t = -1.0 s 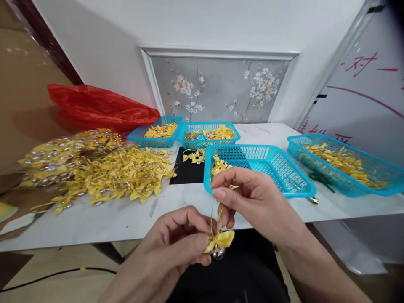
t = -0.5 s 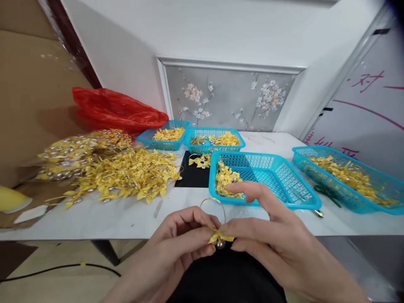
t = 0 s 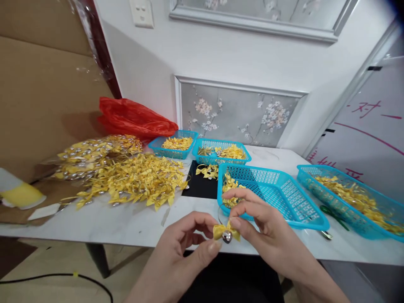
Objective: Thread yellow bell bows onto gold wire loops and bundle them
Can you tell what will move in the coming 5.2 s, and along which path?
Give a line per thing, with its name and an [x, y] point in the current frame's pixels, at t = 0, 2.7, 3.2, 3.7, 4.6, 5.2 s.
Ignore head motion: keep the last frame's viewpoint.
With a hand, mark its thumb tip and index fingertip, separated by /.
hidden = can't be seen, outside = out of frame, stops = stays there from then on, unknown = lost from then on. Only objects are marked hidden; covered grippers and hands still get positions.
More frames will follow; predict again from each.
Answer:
yellow bell bow with gold loop: hidden hidden hidden hidden [233, 171] [259, 198]
left hand: [221, 236]/[221, 233] [146, 210]/[145, 207] [157, 204]/[157, 198] [215, 220]/[230, 215] [218, 229]/[235, 223] [249, 207]/[258, 201]

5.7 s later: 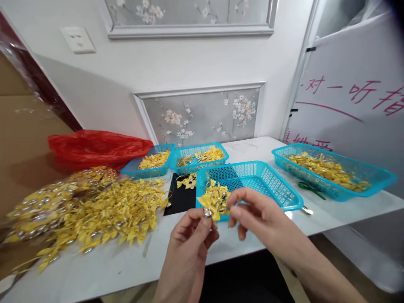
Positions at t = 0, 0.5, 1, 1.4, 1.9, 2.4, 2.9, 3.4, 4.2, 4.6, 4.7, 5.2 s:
yellow bell bow with gold loop: [210, 210] [212, 229] [219, 242] [220, 242] [220, 227] [220, 239] [220, 247] [218, 250] [216, 258] [217, 250] stops
left hand: [212, 215]/[209, 217] [200, 241]/[201, 219] [210, 231]/[213, 233] [213, 234]/[214, 242] [209, 234]/[210, 233] [208, 236]/[207, 236] [211, 239]/[220, 244] [210, 240]/[210, 241] [205, 249]/[207, 256] [207, 252]/[216, 254] [207, 257]/[218, 258] [212, 255]/[216, 257]
right hand: [227, 210]/[225, 207] [227, 232]/[227, 247] [226, 229]/[228, 244] [228, 227]/[224, 227] [206, 245]/[208, 268] [218, 246]/[224, 273] [226, 237]/[234, 265] [225, 246]/[234, 281] [238, 224]/[232, 215] [214, 275]/[218, 263] [217, 265]/[214, 259] [223, 257]/[221, 262]

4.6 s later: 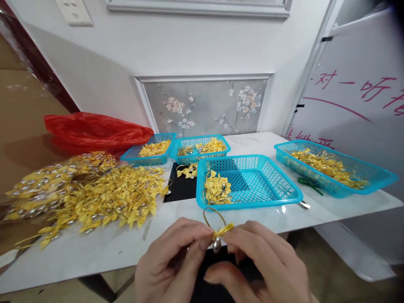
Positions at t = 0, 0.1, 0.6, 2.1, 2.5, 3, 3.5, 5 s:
yellow bell bow with gold loop: [218, 234] [219, 235] [219, 235] [213, 236] [216, 238] [211, 233] [211, 239] [213, 254]
left hand: [208, 236]/[217, 237] [207, 241]/[220, 241] [212, 239]/[217, 241] [207, 240]/[211, 236] [206, 242]/[212, 235] [209, 238]/[205, 229] [210, 244]/[204, 229] [213, 252]/[213, 240]
right hand: [214, 257]/[220, 246] [217, 248]/[215, 243] [224, 241]/[222, 245] [225, 256]/[224, 255] [222, 230]/[223, 254] [218, 236]/[218, 257] [229, 226]/[226, 240] [226, 241]/[218, 255]

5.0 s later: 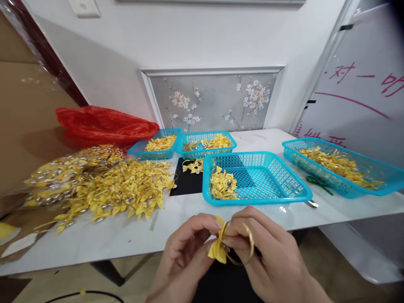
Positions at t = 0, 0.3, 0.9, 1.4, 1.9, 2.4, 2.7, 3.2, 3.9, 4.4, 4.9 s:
yellow bell bow with gold loop: [221, 245] [218, 237] [217, 236] [216, 235] [211, 236] [213, 240] [218, 240] [216, 239] [211, 243] [208, 248] [214, 243]
left hand: [221, 244]/[220, 231] [220, 240]/[222, 231] [220, 242]/[222, 231] [219, 239]/[219, 229] [213, 240]/[213, 229] [218, 248]/[216, 231] [219, 244]/[220, 234] [223, 241]/[220, 233] [219, 249]/[215, 243] [212, 254]/[211, 249] [215, 252]/[216, 244]
right hand: [234, 233]/[226, 246] [234, 233]/[227, 248] [241, 227]/[234, 229] [242, 243]/[228, 252] [234, 251]/[221, 247] [236, 243]/[220, 252] [244, 231]/[219, 222] [235, 236]/[231, 242] [229, 249]/[221, 260] [230, 254]/[224, 268] [230, 242]/[227, 253]

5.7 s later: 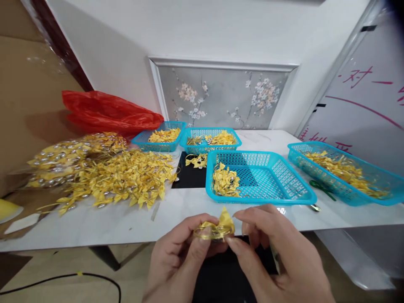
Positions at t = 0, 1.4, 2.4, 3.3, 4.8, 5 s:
yellow bell bow with gold loop: [218, 228] [220, 229] [226, 226] [258, 167] [262, 166] [262, 167]
small metal thread snips: [315, 208] [315, 208] [315, 208] [337, 172] [297, 163] [297, 167]
left hand: [214, 229]/[217, 223] [219, 224]/[221, 214] [227, 216]/[224, 221] [256, 160]/[255, 170] [259, 160]/[263, 168] [258, 161]/[262, 166]
right hand: [237, 236]/[233, 222] [239, 224]/[233, 236] [263, 205]/[259, 208] [326, 183]/[320, 176] [299, 170]/[291, 157] [305, 173]/[299, 165]

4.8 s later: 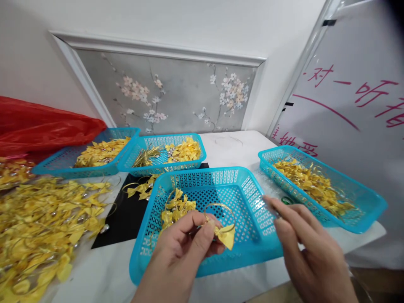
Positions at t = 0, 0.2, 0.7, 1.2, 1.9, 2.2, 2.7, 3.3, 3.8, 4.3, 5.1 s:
yellow bell bow with gold loop: [222, 231] [221, 231] [222, 245] [229, 258] [247, 266] [235, 266] [232, 255] [235, 251] stops
small metal thread snips: [271, 208] [272, 199] [280, 210] [297, 231] [297, 231] [291, 223] [284, 215] [279, 209] [248, 282] [245, 266] [246, 267]
left hand: [218, 220]/[223, 232] [215, 221]/[223, 226] [216, 229]/[217, 259] [219, 234]/[223, 265] [242, 251]/[242, 258] [239, 267]/[244, 280] [237, 256]/[235, 247] [242, 255]/[236, 242] [239, 258]/[238, 241] [232, 255]/[237, 240] [238, 259]/[238, 243]
right hand: [274, 222]/[263, 199] [281, 211]/[273, 195] [280, 212]/[271, 203] [258, 242]/[256, 278] [253, 237]/[249, 258] [256, 238]/[256, 259] [273, 217]/[266, 214] [287, 217]/[281, 219] outside/[246, 273] [256, 289]/[241, 257] [258, 289]/[240, 256]

